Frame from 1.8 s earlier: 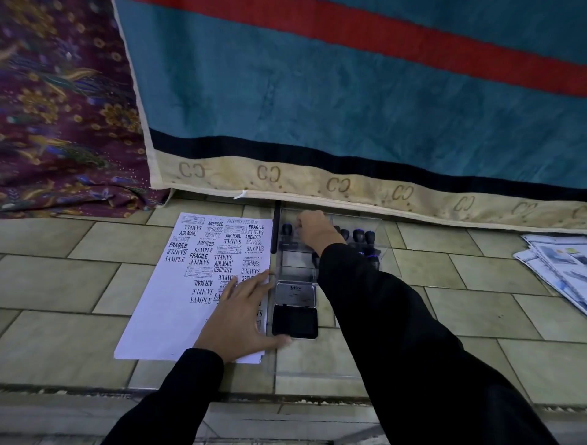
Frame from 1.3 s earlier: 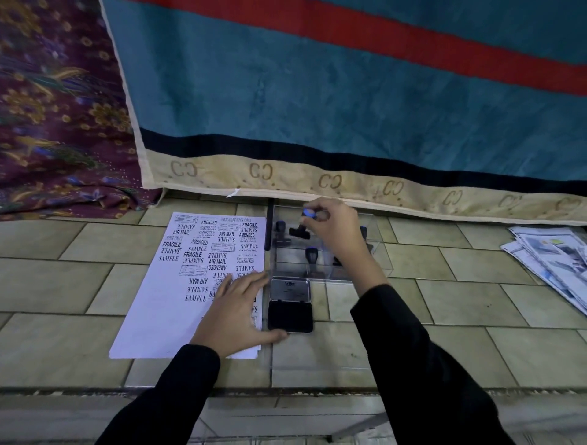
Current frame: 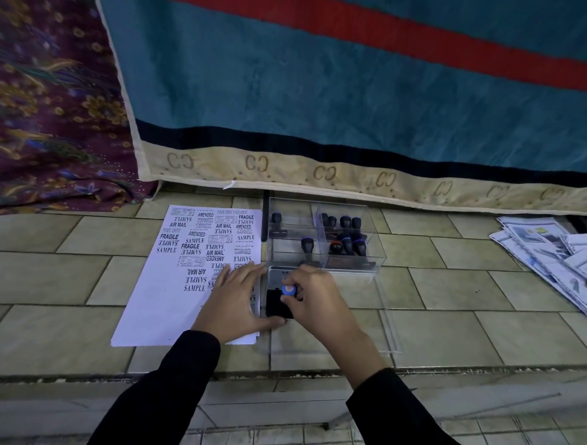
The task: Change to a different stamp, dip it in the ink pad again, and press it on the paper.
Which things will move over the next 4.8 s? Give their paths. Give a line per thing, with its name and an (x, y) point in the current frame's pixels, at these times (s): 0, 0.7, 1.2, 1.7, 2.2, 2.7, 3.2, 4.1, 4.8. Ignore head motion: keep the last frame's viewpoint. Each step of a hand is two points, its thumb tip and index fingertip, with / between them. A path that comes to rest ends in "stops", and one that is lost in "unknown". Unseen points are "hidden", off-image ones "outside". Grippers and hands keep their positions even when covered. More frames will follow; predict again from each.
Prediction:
black rubber stamp with light blue cap: (288, 296) (281, 283) (189, 283) (187, 289) (189, 288) (280, 214) (297, 242) (291, 246) (291, 246)
black rubber stamp with blue cap: (276, 222) (276, 222) (276, 222) (276, 222) (276, 222) (276, 222) (276, 222) (278, 217) (289, 273)
left hand: (286, 321)/(268, 263) (155, 247)/(165, 239) (142, 278)/(142, 265) (143, 278)/(144, 263) (143, 280)/(144, 265) (142, 280)/(145, 264) (146, 282)/(147, 267) (145, 275)/(147, 265) (269, 308)/(254, 263)
right hand: (284, 292)/(284, 281) (279, 279)/(278, 269) (199, 272)/(204, 278) (198, 275)/(201, 284) (202, 278)/(202, 282) (284, 211)/(290, 200) (301, 236)/(300, 233) (280, 213)/(280, 209) (289, 272)/(286, 259)

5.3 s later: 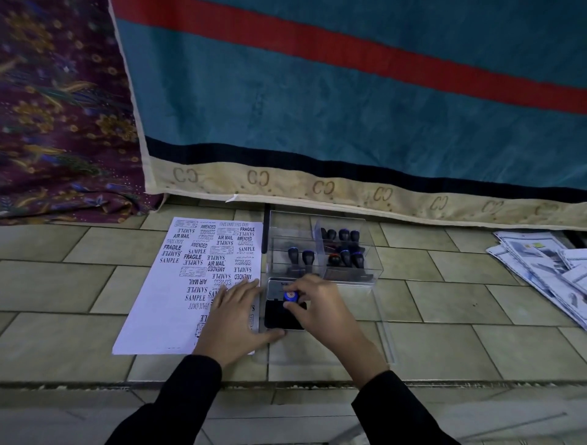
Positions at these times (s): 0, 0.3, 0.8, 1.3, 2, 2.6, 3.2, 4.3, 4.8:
black rubber stamp with blue cap: (290, 303) (290, 298) (290, 306) (211, 288) (188, 301) (183, 308) (240, 244) (283, 259) (283, 259)
left hand: (284, 330)/(265, 283) (284, 329)/(265, 283) (240, 269)/(244, 258) (144, 297)/(141, 285) (144, 296)/(142, 282) (144, 296)/(142, 282) (142, 293)/(143, 280) (292, 325)/(262, 271) (294, 326)/(265, 274)
right hand: (284, 301)/(284, 286) (286, 295)/(287, 284) (286, 305)/(287, 293) (214, 285)/(210, 271) (185, 298)/(185, 286) (191, 303)/(188, 296) (244, 239)/(249, 225) (328, 223)/(321, 223) (327, 227)/(322, 231)

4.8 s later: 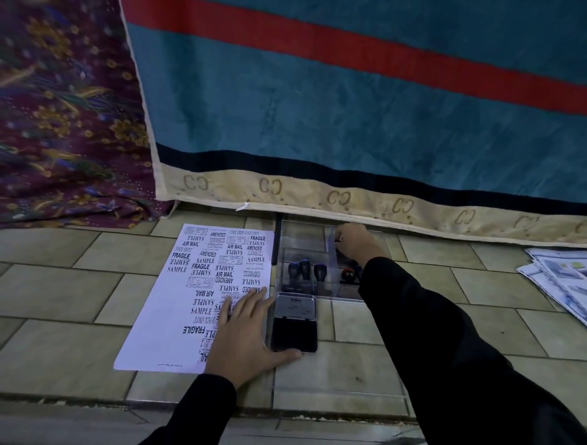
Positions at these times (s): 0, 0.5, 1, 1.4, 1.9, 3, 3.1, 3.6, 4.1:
black rubber stamp with indigo cap: (338, 246) (352, 236) (301, 309) (298, 324) (296, 323) (190, 324) (189, 326) (183, 331) (181, 331)
left hand: (302, 350)/(274, 289) (302, 350)/(277, 291) (299, 351)/(275, 293) (299, 351)/(275, 293) (283, 325)/(279, 296) (144, 305)/(149, 293) stops
right hand: (341, 239)/(336, 243) (351, 233)/(351, 225) (299, 306)/(297, 287) (292, 322)/(294, 307) (292, 322)/(295, 312) (197, 318)/(190, 306) (195, 321)/(189, 307) (193, 322)/(187, 311) (196, 320)/(191, 316)

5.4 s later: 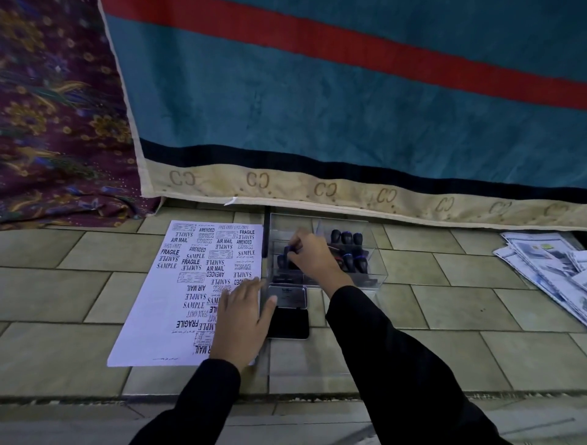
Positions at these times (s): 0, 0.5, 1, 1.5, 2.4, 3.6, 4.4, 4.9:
black rubber stamp with labeled blue cap: (336, 239) (336, 239) (334, 238) (335, 219) (286, 310) (274, 306) (175, 328) (170, 335)
left hand: (272, 294)/(266, 279) (271, 297)/(265, 283) (270, 297)/(266, 282) (270, 295)/(266, 283) (296, 342)/(266, 281) (168, 271)/(171, 260) (138, 300)/(142, 287) (140, 300)/(142, 287)
right hand: (291, 253)/(292, 249) (341, 222)/(334, 219) (338, 232)/(337, 234) (333, 213)/(335, 206) (277, 306)/(282, 293) (272, 300)/(273, 288) (176, 320)/(176, 309) (178, 328)/(177, 319)

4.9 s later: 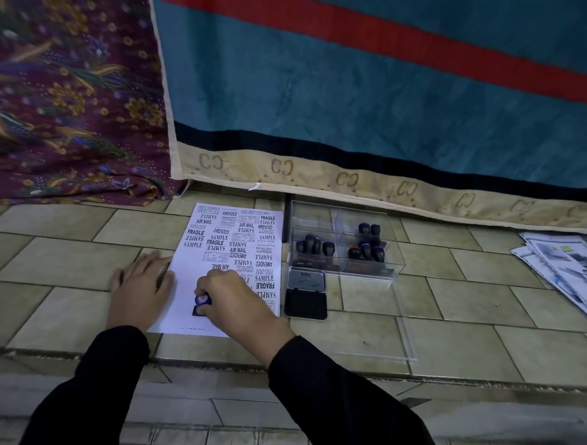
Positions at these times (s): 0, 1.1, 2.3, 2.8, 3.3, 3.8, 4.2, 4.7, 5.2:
black rubber stamp with labeled blue cap: (201, 306) (323, 220) (320, 229) stops
black rubber stamp with purple cap: (364, 230) (364, 230) (364, 224) (341, 233) (313, 290) (309, 296) (309, 297) (231, 295) (203, 309)
left hand: (169, 274)/(170, 263) (169, 276)/(171, 264) (221, 273)/(218, 252) (308, 316)/(290, 259) (308, 319)/(292, 267) (309, 319)/(291, 267) (302, 301)/(289, 260) (179, 262)/(179, 248) (176, 271)/(171, 257)
right hand: (207, 301)/(205, 293) (326, 212)/(325, 207) (368, 222)/(364, 219) (337, 231)/(342, 219) (301, 292)/(304, 275) (302, 297)/(302, 282) (306, 299)/(301, 279) (229, 292)/(228, 272) (202, 305)/(199, 288)

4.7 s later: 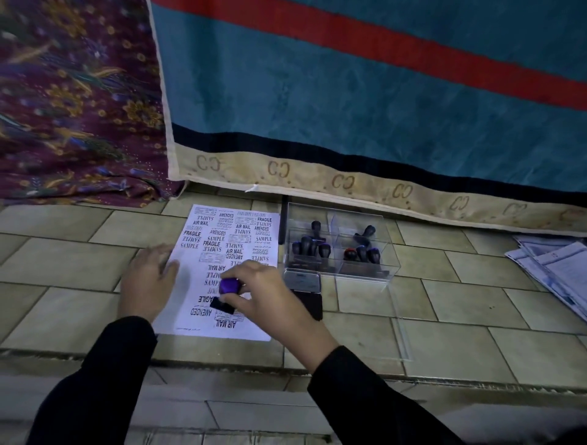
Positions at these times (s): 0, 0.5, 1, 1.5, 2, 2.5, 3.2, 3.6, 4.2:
black rubber stamp with purple cap: (227, 295) (199, 308) (194, 317) (210, 292) (322, 202) (304, 223) stops
black rubber stamp with bright blue cap: (366, 235) (366, 235) (366, 235) (366, 235) (366, 235) (366, 235) (366, 235) (358, 234) (355, 205)
left hand: (175, 262)/(175, 249) (173, 272)/(168, 257) (172, 272)/(168, 257) (172, 273)/(167, 258) (174, 273)/(168, 261) (174, 273)/(171, 258) (230, 252)/(224, 233) (312, 315)/(285, 260) (312, 318)/(287, 263)
right hand: (225, 292)/(225, 273) (198, 305)/(195, 288) (196, 315)/(192, 299) (208, 291)/(208, 273) (326, 197)/(329, 190) (309, 215)/(307, 216) (367, 231)/(369, 225) (360, 231)/(361, 230) (355, 204)/(356, 195)

